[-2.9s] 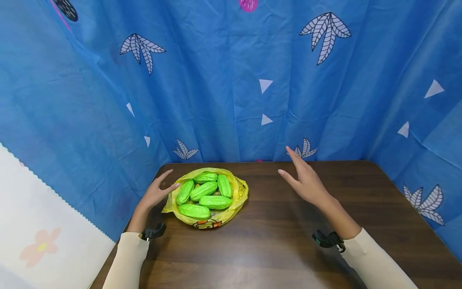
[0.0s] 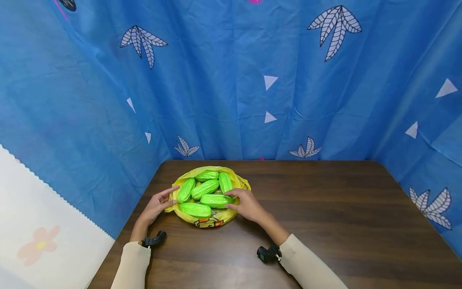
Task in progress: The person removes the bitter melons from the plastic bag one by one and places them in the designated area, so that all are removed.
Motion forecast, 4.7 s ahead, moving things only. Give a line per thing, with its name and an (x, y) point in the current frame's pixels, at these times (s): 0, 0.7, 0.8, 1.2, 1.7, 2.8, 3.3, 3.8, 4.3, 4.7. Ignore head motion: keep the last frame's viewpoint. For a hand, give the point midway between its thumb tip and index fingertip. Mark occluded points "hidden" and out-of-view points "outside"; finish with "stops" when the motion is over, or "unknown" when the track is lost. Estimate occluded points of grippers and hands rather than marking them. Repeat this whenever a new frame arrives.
green bitter melon: (217, 201) (217, 202) (218, 203) (218, 204) (219, 203) (221, 200) (226, 196) (233, 192) (245, 182) (255, 176)
right hand: (224, 202) (226, 204) (226, 204) (226, 205) (226, 205) (229, 201) (234, 197) (241, 192) (253, 184) (264, 178)

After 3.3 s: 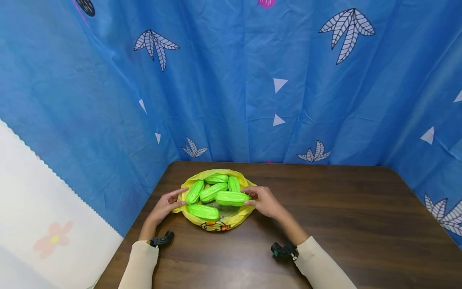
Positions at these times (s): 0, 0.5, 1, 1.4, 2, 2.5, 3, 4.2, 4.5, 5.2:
green bitter melon: (233, 198) (241, 194) (252, 184) (263, 178) (280, 175) (288, 179) (291, 179) stops
right hand: (241, 199) (249, 194) (261, 186) (273, 181) (290, 179) (300, 183) (303, 183) stops

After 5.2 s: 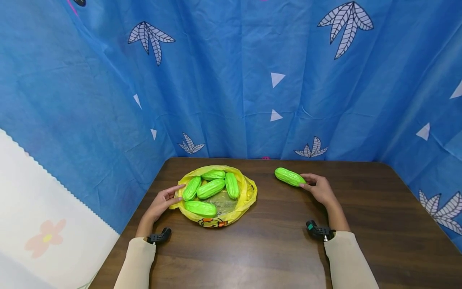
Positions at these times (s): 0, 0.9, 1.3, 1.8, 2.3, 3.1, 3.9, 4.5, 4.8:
right hand: (302, 181) (308, 173) (307, 166) (288, 166) (265, 176) (239, 191) (220, 200) (211, 206) (208, 208)

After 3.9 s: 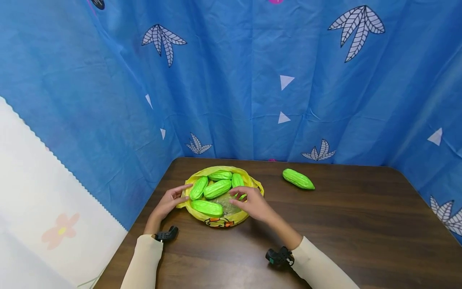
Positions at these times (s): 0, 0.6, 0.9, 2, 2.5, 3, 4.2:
right hand: (227, 200) (218, 206) (215, 208) (211, 212) (211, 212) (212, 211) (222, 210)

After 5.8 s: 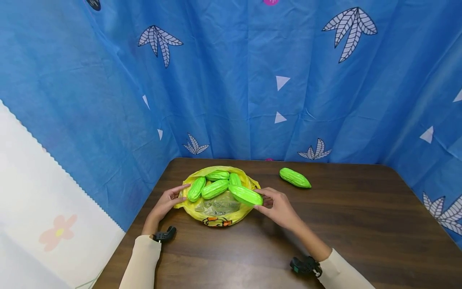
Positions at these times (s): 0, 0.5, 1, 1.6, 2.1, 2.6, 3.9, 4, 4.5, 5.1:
green bitter melon: (245, 196) (253, 194) (263, 187) (274, 182) (280, 182) (283, 183) (288, 185) stops
right hand: (253, 201) (262, 199) (272, 193) (282, 187) (288, 187) (291, 189) (296, 189) stops

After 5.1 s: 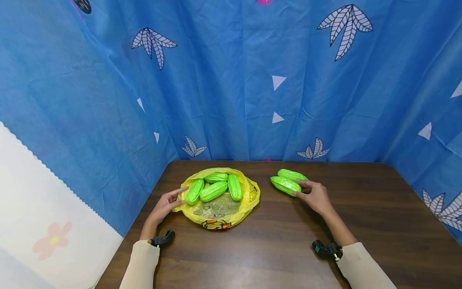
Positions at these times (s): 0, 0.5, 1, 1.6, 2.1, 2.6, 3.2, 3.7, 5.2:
right hand: (297, 188) (299, 188) (299, 184) (290, 182) (280, 186) (268, 192) (259, 196) (249, 196) (236, 185)

